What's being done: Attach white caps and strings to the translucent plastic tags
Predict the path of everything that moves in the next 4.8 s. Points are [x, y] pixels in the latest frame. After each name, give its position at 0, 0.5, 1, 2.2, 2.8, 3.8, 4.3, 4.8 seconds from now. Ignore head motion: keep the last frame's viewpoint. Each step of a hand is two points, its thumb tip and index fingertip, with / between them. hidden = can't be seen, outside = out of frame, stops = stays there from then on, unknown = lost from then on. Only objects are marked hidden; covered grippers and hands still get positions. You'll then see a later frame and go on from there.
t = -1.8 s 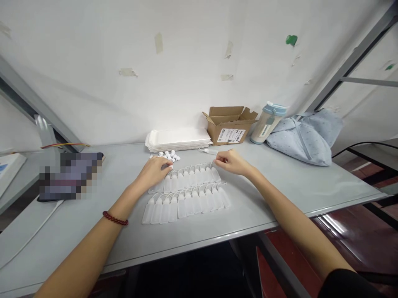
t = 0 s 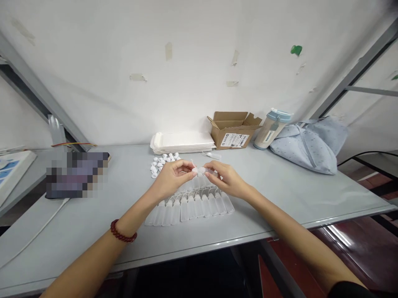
small white cap: [195, 171] [198, 174] [199, 174] [196, 173] [198, 174] [199, 175] stops
left hand: [198, 173]/[196, 170] [201, 174]/[202, 174] [202, 174]/[202, 176] [201, 177]/[201, 177] [203, 177]/[199, 187] [201, 180]/[199, 187] [203, 174]/[201, 190] [203, 180]/[198, 192]
right hand: [206, 174]/[202, 172] [206, 174]/[200, 169] [207, 170]/[204, 170] [205, 176]/[201, 172] [206, 172]/[205, 172] [207, 171]/[208, 174] [209, 170]/[210, 173] [207, 168]/[212, 174]

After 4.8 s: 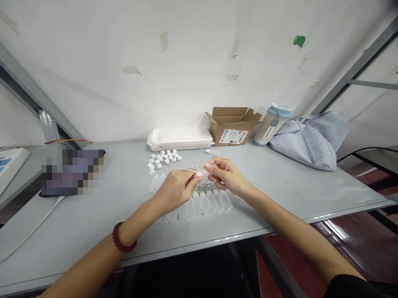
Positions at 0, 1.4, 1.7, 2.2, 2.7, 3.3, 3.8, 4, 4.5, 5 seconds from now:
translucent plastic dropper bottle: [207, 169] [207, 170] [211, 161] [216, 153] stops
small white cap: [199, 172] [199, 173] [201, 162] [208, 153] stops
small white cap: hidden hidden hidden hidden [155, 170] [153, 168] [152, 173] [152, 173] [158, 163] [172, 163]
left hand: [201, 177]/[195, 189] [202, 175]/[196, 190] [190, 166]/[193, 165] [152, 172]/[151, 172] [154, 173]/[153, 175] [153, 172]/[159, 172] [150, 175]/[155, 175] [151, 176]/[152, 177] [159, 166]/[155, 171] [174, 164]/[175, 164]
right hand: [205, 165]/[210, 171] [204, 169]/[206, 176] [207, 161]/[204, 162] [215, 155]/[214, 152] [215, 158]/[215, 154] [218, 157]/[214, 157] [219, 156]/[213, 155] [219, 156]/[213, 154] [212, 169]/[218, 173] [214, 170]/[223, 174]

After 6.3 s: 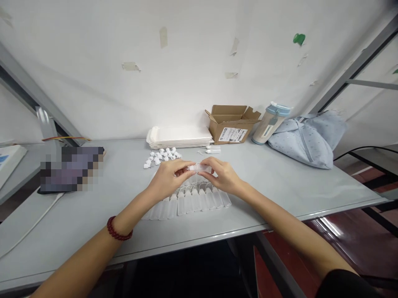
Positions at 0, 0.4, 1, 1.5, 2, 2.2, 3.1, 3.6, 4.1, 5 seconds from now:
left hand: [195, 171]/[197, 166] [195, 173]/[198, 170] [195, 168]/[196, 160] [197, 168]/[195, 165] [198, 172]/[189, 151] [199, 171]/[196, 167] [199, 166]/[197, 175] [198, 168]/[197, 176] [198, 169]/[195, 178] [197, 170]/[191, 184]

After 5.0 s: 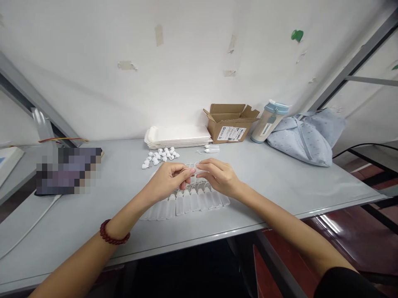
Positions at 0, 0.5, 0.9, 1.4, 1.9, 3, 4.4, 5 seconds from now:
translucent plastic dropper bottle: [200, 171] [203, 169] [202, 169] [200, 169] [201, 168] [215, 154] stops
small white cap: [192, 170] [193, 168] [193, 168] [192, 168] [192, 168] [208, 154] stops
small white cap: hidden hidden hidden hidden hidden [148, 164] [167, 163] [182, 165]
left hand: [195, 170]/[190, 184] [193, 167]/[190, 181] [196, 168]/[190, 184] [194, 170]/[191, 181] [193, 168]/[191, 179] [142, 169]/[148, 164] [168, 165]/[169, 164] [188, 166]/[182, 169]
right hand: [200, 172]/[197, 169] [199, 173]/[198, 168] [200, 173]/[197, 169] [199, 172]/[198, 169] [198, 171]/[196, 167] [212, 155]/[212, 153] [205, 170]/[216, 175] [207, 168]/[215, 172]

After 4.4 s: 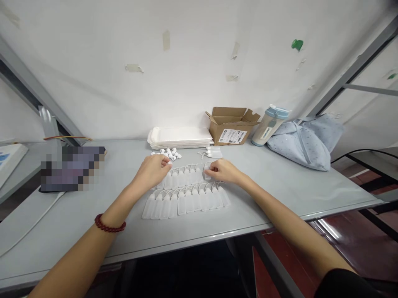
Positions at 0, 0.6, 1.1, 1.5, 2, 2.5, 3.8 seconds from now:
translucent plastic dropper bottle: [206, 174] [207, 172] [203, 166] [201, 169] [203, 170] stops
small white cap: [170, 163] [184, 166] [189, 166] [190, 167] [191, 168] stops
left hand: [170, 165]/[171, 164] [190, 166]/[184, 169] [193, 164]/[191, 167] [194, 164]/[192, 169] [195, 166]/[193, 169] [196, 168]/[195, 165] [197, 171]/[195, 168]
right hand: [207, 171]/[217, 177] [208, 170]/[216, 174] [202, 169]/[207, 168] [201, 171]/[204, 169] [201, 172]/[205, 169] [200, 175]/[205, 169] [200, 178]/[205, 170]

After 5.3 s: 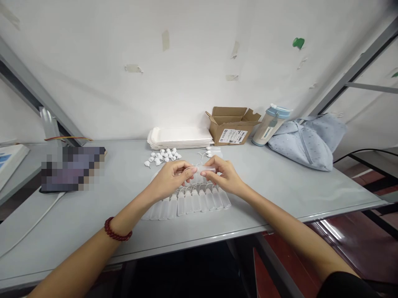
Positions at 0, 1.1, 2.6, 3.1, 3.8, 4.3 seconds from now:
left hand: [198, 169]/[195, 177] [198, 169]/[198, 175] [198, 169]/[195, 181] [197, 169]/[196, 177] [198, 175]/[190, 188] [196, 173]/[191, 183]
right hand: [200, 174]/[207, 172] [203, 168]/[208, 171] [206, 165]/[203, 165] [208, 164]/[204, 164] [207, 164]/[204, 168] [207, 159]/[207, 167]

